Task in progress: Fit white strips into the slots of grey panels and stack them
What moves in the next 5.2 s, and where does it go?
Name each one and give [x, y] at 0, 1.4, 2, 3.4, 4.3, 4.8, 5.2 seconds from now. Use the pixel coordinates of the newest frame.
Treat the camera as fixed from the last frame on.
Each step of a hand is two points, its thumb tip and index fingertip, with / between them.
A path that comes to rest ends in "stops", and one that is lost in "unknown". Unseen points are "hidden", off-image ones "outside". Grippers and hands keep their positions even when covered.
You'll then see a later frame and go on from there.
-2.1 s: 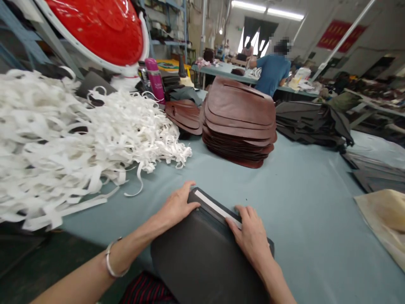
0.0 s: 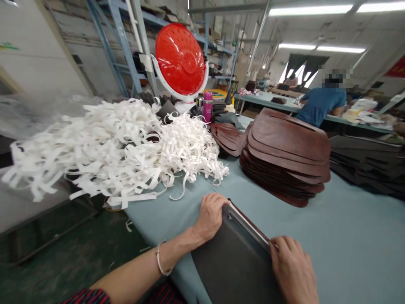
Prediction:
grey slotted panel: [233, 262] [251, 283] [251, 283] [251, 283] [260, 289] [250, 282] [243, 277]
white strip: hidden [265, 243] [260, 302] [252, 257] [254, 259] [250, 253] [242, 244]
left hand: [221, 203]/[230, 203] [258, 225]/[261, 232] [244, 274]/[233, 275] [219, 229]/[217, 232] [218, 247]/[235, 243] [223, 238]/[240, 237] [223, 214]/[225, 198]
right hand: [269, 241]/[270, 244] [274, 250]/[270, 261] outside [291, 290]/outside [295, 298]/outside [272, 292]/[265, 285] [251, 252]/[250, 252]

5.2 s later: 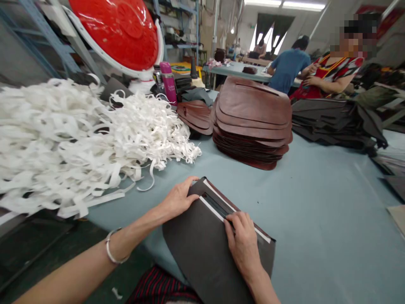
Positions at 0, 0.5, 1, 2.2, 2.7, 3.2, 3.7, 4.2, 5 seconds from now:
grey slotted panel: [214, 245] [213, 243] [210, 243] [216, 247] [217, 242] [217, 243] [219, 245] [216, 240] [216, 234]
white strip: [218, 215] [223, 212] [226, 219] [233, 227] [232, 222] [231, 223] [231, 223] [229, 213] [234, 220]
left hand: [198, 194]/[199, 178] [202, 188]/[202, 178] [205, 190]/[205, 192] [213, 195]/[214, 193] [205, 191]/[208, 189] [205, 192]/[207, 189] [206, 190]/[202, 176] [210, 180]/[207, 178] [208, 193]/[215, 185]
right hand: [227, 219]/[226, 220] [227, 217]/[231, 220] [219, 208]/[215, 209] [219, 207]/[217, 211] [221, 208]/[219, 210] [219, 208]/[214, 203] [220, 210]/[217, 210] [223, 204]/[225, 203] [217, 191]/[213, 188]

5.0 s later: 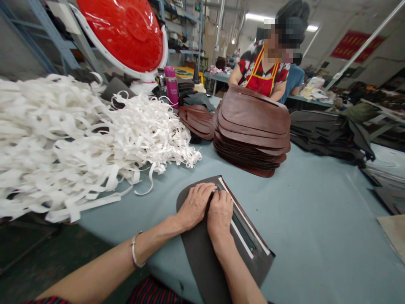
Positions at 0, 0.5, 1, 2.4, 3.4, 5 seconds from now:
white strip: [234, 228] [231, 223] [227, 215] [237, 234] [229, 219] [230, 223]
left hand: [209, 200]/[216, 192] [210, 203]/[221, 198] [209, 203]/[220, 197] [210, 198]/[217, 194] [212, 202]/[220, 201] [222, 232]/[225, 202]
right hand: [217, 197]/[213, 194] [251, 270]/[245, 252] [228, 218]/[227, 209] [216, 205]/[217, 197] [244, 260]/[240, 241] unknown

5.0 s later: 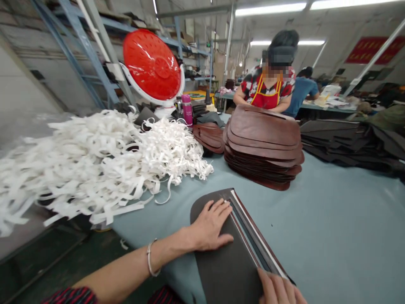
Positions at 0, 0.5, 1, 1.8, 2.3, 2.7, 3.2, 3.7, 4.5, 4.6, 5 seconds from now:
grey slotted panel: [231, 253] [254, 231] [257, 234] [251, 245] [251, 245] [251, 245] [249, 238] [251, 233] stops
white strip: [244, 238] [254, 240] [244, 249] [252, 257] [252, 257] [252, 257] [248, 249] [247, 246] [246, 241] stops
white strip: hidden hidden hidden [225, 186] [264, 208] [264, 221] [275, 250] [259, 253] [243, 254] stops
white strip: hidden hidden hidden hidden [251, 199] [241, 194] hidden hidden hidden hidden hidden
left hand: [234, 245]/[236, 214] [223, 223]/[230, 215] [201, 179]/[200, 163] [199, 178]/[201, 174] [256, 211]/[256, 203] [231, 187]/[230, 191] [221, 219]/[219, 203] [255, 240]/[243, 250] [212, 228]/[209, 231] [210, 227]/[209, 231] [209, 226]/[208, 230]

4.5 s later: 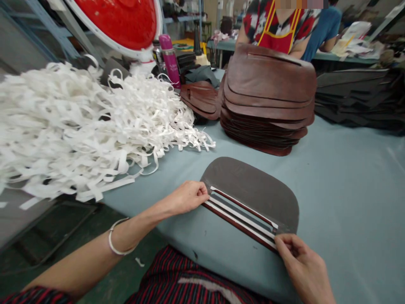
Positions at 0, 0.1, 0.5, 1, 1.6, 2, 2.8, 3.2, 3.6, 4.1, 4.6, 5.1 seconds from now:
grey slotted panel: [250, 201] [250, 201] [250, 201] [250, 201] [250, 201] [250, 201] [253, 195] [251, 192] [249, 198] [252, 202] [252, 202] [249, 199]
white strip: [244, 207] [244, 207] [244, 207] [244, 207] [244, 207] [244, 207] [240, 194] [237, 190] [237, 192] [245, 200] stops
white strip: [241, 217] [241, 217] [242, 216] [242, 216] [241, 215] [240, 215] [239, 206] [236, 202] [229, 195] [246, 216] [248, 220] [239, 212]
left hand: [209, 196]/[206, 199] [207, 196]/[206, 199] [206, 194]/[205, 197] [207, 195]/[205, 197] [196, 210]/[220, 204] [210, 216]/[226, 206] [216, 199]/[229, 191] [216, 193]/[222, 185] [214, 193]/[220, 186] [214, 194]/[224, 183] stops
right hand: [275, 238]/[277, 246] [275, 239]/[277, 246] [276, 238]/[278, 245] [276, 236]/[278, 245] [283, 241]/[279, 246] [281, 240]/[280, 245] [262, 223]/[255, 222] [261, 214]/[258, 219] [240, 198]/[239, 202] [224, 200]/[222, 188] [225, 201]/[224, 191] [268, 252]/[260, 238]

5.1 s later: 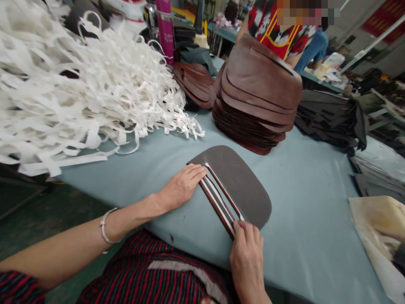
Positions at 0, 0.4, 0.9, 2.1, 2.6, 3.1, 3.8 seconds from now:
grey slotted panel: [231, 187] [231, 191] [232, 187] [237, 190] [235, 190] [258, 186] [258, 186]
white strip: [225, 191] [227, 192] [225, 189] [226, 192] [225, 193] [230, 192] [239, 190]
white strip: [220, 199] [228, 212] [218, 198] [221, 200] [218, 200] [224, 200] [236, 199]
left hand: [197, 180]/[208, 173] [198, 180]/[209, 174] [198, 180]/[208, 174] [211, 202]/[219, 187] [202, 190]/[211, 175] [251, 179]/[254, 161] [269, 151]/[266, 158]
right hand: [240, 233]/[234, 222] [209, 185]/[207, 178] [234, 228]/[231, 216] [241, 237]/[233, 221] [241, 236]/[233, 218] unknown

